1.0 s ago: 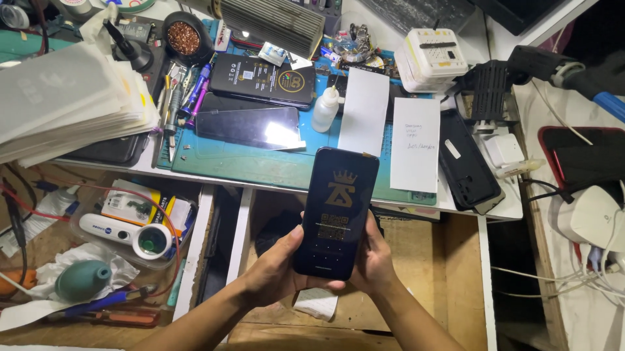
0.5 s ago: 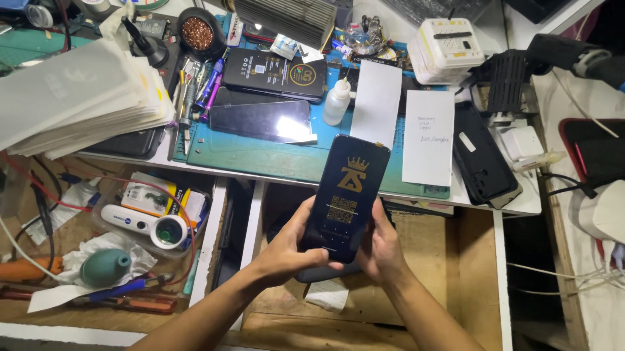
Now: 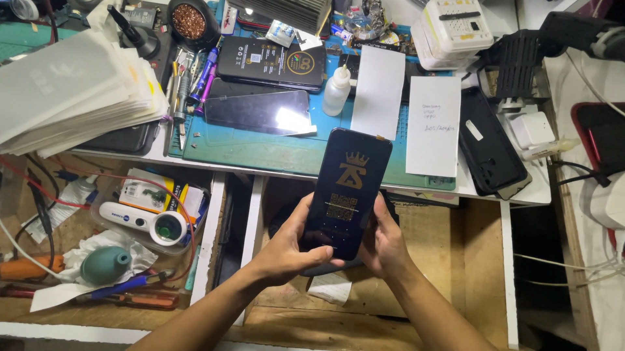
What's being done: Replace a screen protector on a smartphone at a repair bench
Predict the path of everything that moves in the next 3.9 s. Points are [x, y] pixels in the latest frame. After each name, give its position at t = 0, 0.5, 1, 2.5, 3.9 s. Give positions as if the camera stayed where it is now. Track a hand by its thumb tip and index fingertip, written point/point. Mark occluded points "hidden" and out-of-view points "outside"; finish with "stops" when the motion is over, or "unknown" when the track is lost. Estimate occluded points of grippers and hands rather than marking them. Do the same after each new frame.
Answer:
smartphone with gold crown logo screen film: [346, 194] [350, 200] [377, 186] [383, 187] [351, 173]
left hand: [335, 254]/[333, 191] [330, 263]/[339, 195] [330, 255]/[326, 211] [346, 240]/[328, 176] [309, 200]/[365, 136]
right hand: [380, 196]/[347, 185] [401, 195]/[357, 182] [431, 182]/[365, 162] [441, 190]/[380, 162] [350, 202]/[328, 207]

